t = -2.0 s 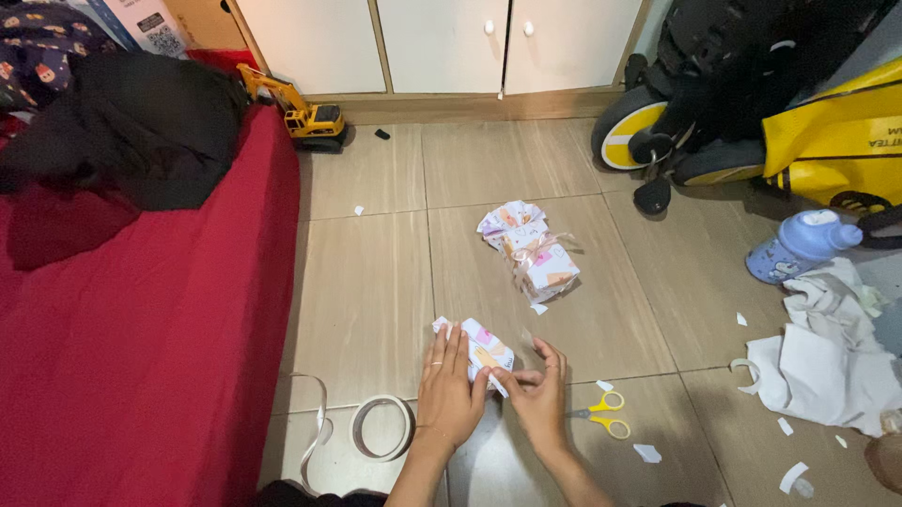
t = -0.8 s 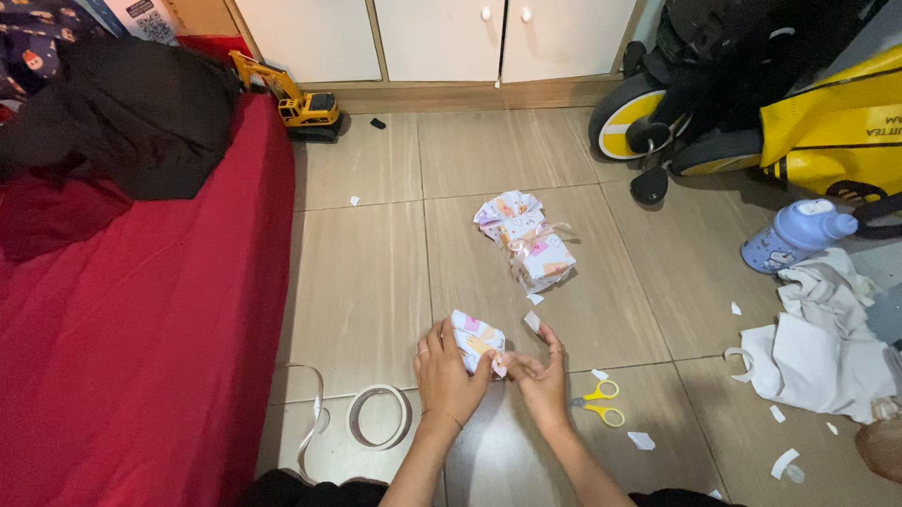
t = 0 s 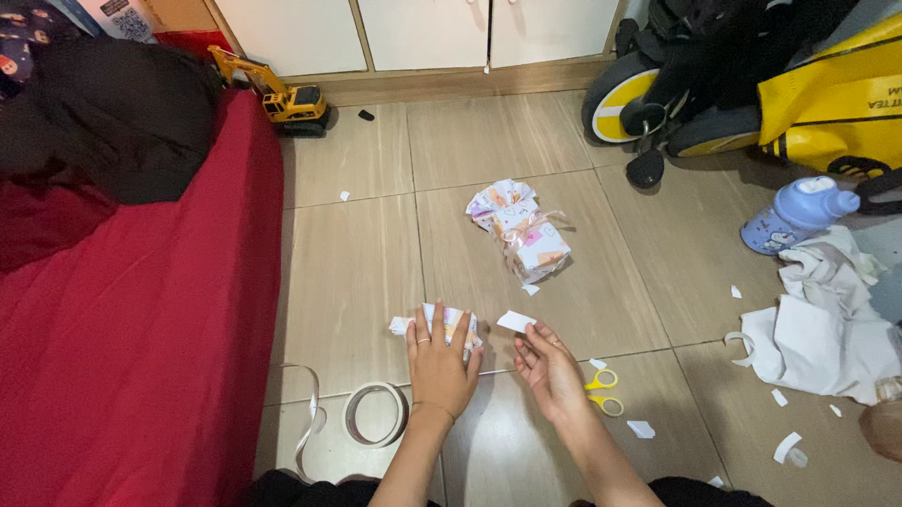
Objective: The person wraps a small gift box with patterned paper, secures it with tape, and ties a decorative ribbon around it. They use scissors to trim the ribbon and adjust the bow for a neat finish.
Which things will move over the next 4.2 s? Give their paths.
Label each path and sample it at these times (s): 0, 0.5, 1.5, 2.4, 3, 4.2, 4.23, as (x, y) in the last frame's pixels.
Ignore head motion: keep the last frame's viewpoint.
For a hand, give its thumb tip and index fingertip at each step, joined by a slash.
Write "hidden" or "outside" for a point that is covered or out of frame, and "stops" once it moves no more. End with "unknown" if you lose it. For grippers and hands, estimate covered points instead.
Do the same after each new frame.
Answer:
yellow-handled scissors: (596, 393) (596, 393) (596, 393) (553, 392) (507, 389) (481, 384) (481, 384)
white piece of tape: (516, 321) (499, 318) hidden (442, 317) (450, 321) (459, 330) (459, 330)
left hand: (481, 349)/(466, 312) (475, 327)/(460, 311) (424, 321)/(418, 313) (438, 327)/(434, 314) (443, 330)/(438, 318) (453, 337)/(449, 324) (453, 337)/(449, 324)
right hand: (530, 330)/(530, 324) (526, 332)/(520, 321) (530, 322)/(545, 303) (575, 413)/(575, 376) (507, 399)/(486, 365) (491, 402)/(467, 376) (491, 401)/(468, 376)

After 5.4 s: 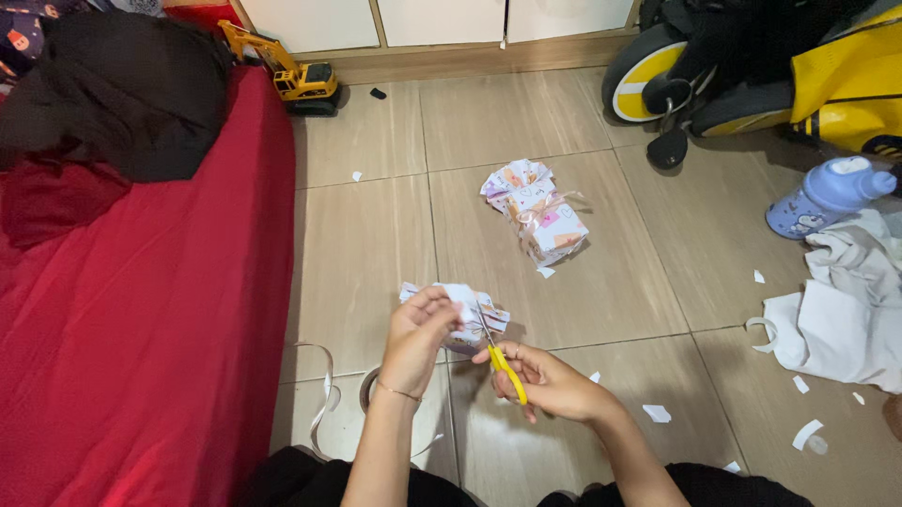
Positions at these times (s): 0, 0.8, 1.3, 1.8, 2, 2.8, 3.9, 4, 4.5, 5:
yellow-handled scissors: (499, 359) (498, 363) (499, 360) (497, 357) (497, 355) (498, 348) (496, 342) (497, 342) (500, 344) (566, 318)
white piece of tape: (462, 301) (475, 309) (475, 310) (479, 312) (475, 309) (486, 313) (494, 310) (495, 309) (495, 303) (471, 281)
white piece of tape: hidden hidden hidden hidden hidden hidden (480, 298) (481, 298) (479, 300) (453, 288)
left hand: (455, 306)/(454, 296) (460, 302)/(462, 299) (462, 303)/(462, 300) (465, 307)/(468, 306) (460, 302)/(462, 300) (476, 315)/(476, 308) (482, 310)/(480, 300) (482, 309)/(477, 300) (479, 309)/(477, 300) (445, 291)/(446, 280)
right hand: (497, 388)/(477, 361) (496, 388)/(476, 368) (499, 390)/(477, 364) (495, 385)/(475, 360) (498, 387)/(477, 361) (493, 373)/(477, 354) (492, 366)/(480, 348) (492, 366)/(480, 348) (495, 366)/(480, 346) (561, 336)/(580, 322)

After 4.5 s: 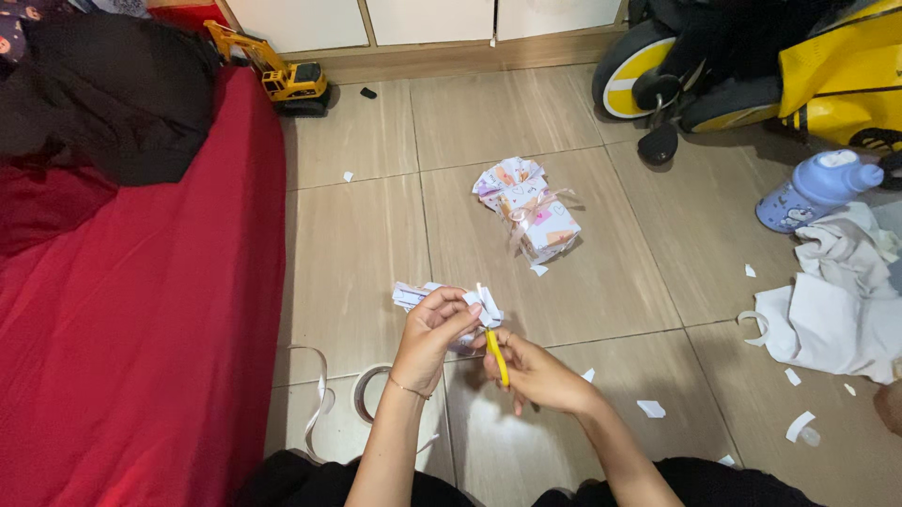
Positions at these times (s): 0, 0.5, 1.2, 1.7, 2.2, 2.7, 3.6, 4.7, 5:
yellow-handled scissors: (493, 344) (560, 317) (575, 334) stops
white piece of tape: (488, 303) (464, 281) (493, 289) (499, 296) (513, 279) (508, 281) (509, 278) (518, 278) (518, 280)
white piece of tape: (472, 300) (445, 288) (481, 299) (483, 301) hidden hidden hidden hidden hidden
left hand: (472, 309)/(470, 300) (437, 292)/(438, 281) (476, 309)/(471, 294) (484, 318)/(476, 298) (473, 302)/(462, 277) (479, 317)/(468, 287) (475, 331)/(460, 282) (474, 340)/(458, 280) (460, 341)/(435, 272)
right hand: (489, 366)/(474, 346) (555, 334)/(574, 320) (515, 310)/(501, 311) (521, 308)/(509, 310) (501, 312)/(519, 297) (491, 320)/(513, 298) (481, 335)/(504, 291) (485, 329)/(509, 290) (472, 341)/(509, 290)

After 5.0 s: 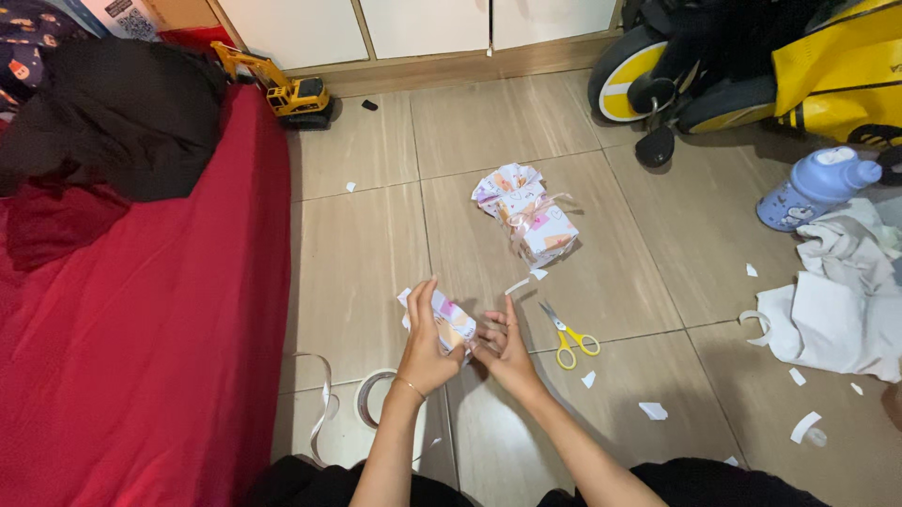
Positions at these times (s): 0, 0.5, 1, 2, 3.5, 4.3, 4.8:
small gift box in patterned paper: (447, 321) (451, 320) (450, 324) (466, 337) stops
white piece of tape: (517, 284) (506, 285) (508, 285) (503, 299) (479, 340) (472, 338) hidden
left hand: (459, 346)/(433, 278) (466, 343)/(439, 275) (465, 348)/(437, 276) (463, 325)/(425, 268) (462, 329)/(429, 269) (463, 333)/(428, 269) (467, 335)/(433, 271)
right hand: (473, 346)/(509, 294) (481, 344)/(502, 296) (473, 362)/(504, 295) (525, 317)/(516, 318) (477, 342)/(482, 355) (478, 343)/(490, 353) (484, 346)/(504, 331)

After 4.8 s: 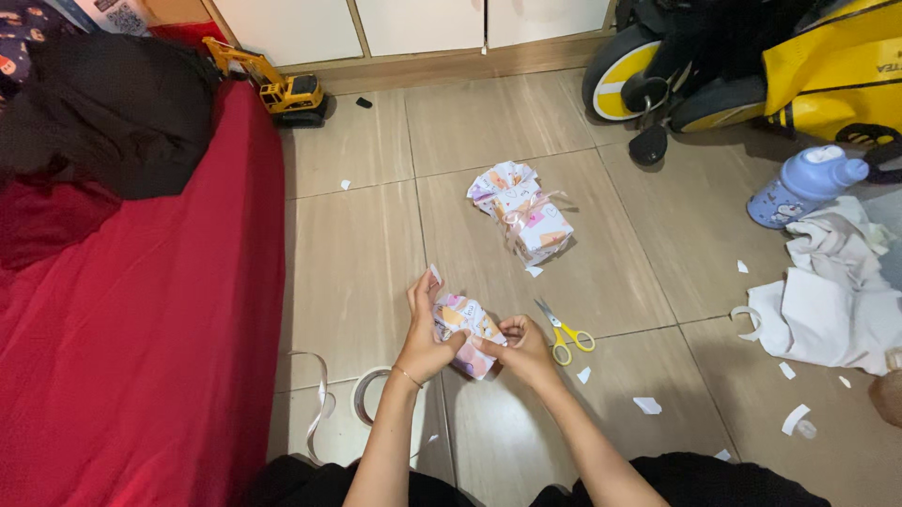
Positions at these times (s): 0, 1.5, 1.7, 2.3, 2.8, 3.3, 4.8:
small gift box in patterned paper: (467, 335) (461, 348) (468, 349) (474, 359) (455, 364) stops
white piece of tape: (435, 273) hidden hidden hidden hidden hidden (492, 305)
left hand: (463, 332)/(429, 268) (455, 322)/(439, 270) (465, 329)/(458, 273) (475, 324)/(466, 280) (481, 352)/(482, 291) (487, 352)/(499, 304) (488, 351)/(488, 283)
right hand: (479, 344)/(500, 328) (488, 364)/(495, 301) (495, 321)/(512, 294) (492, 342)/(492, 330) (485, 358)/(483, 326) (492, 366)/(490, 314) (496, 365)/(490, 319)

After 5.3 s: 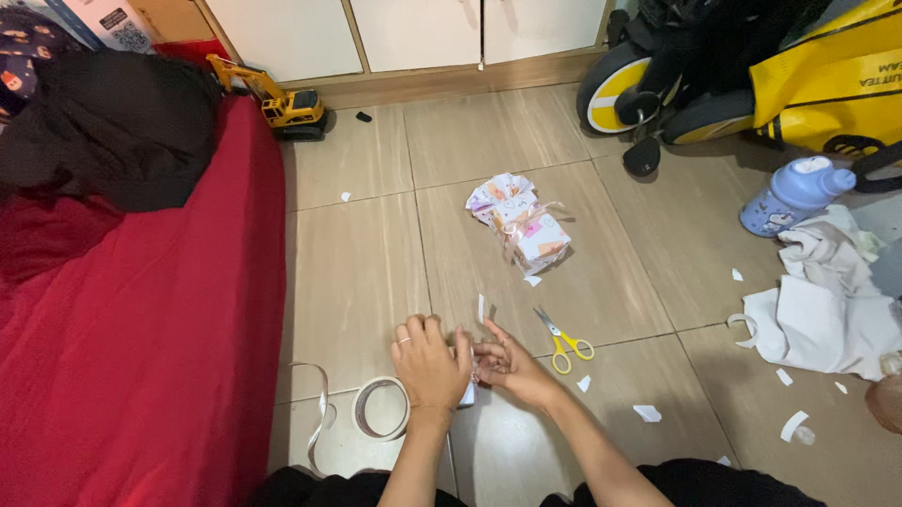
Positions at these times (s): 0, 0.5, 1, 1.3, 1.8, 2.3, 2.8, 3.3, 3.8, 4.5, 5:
small gift box in patterned paper: (454, 372) (442, 373) (455, 337) (446, 333) (451, 335) (449, 335) (450, 336) (451, 337) (454, 335) (457, 338) (462, 339)
white piece of tape: (481, 307) (479, 308) (506, 292) (485, 314) (465, 335) (461, 340) (463, 344) hidden hidden hidden hidden
left hand: (461, 331)/(438, 323) (487, 383)/(435, 363) (476, 358)/(454, 324) (446, 336)/(433, 305) (453, 343)/(453, 311) (453, 347)/(454, 312) (455, 349)/(456, 312) (462, 350)/(460, 313) (471, 356)/(474, 322) (456, 337)/(447, 309) (467, 340)/(460, 312)
right hand: (479, 375)/(484, 322) (474, 374)/(484, 321) (486, 351)/(510, 305) (501, 327)/(494, 328) (479, 343)/(476, 348) (475, 347)/(475, 350) (470, 347)/(477, 356) (468, 353)/(474, 357) (472, 356)/(480, 358) (477, 346)/(480, 326) (482, 344)/(485, 329)

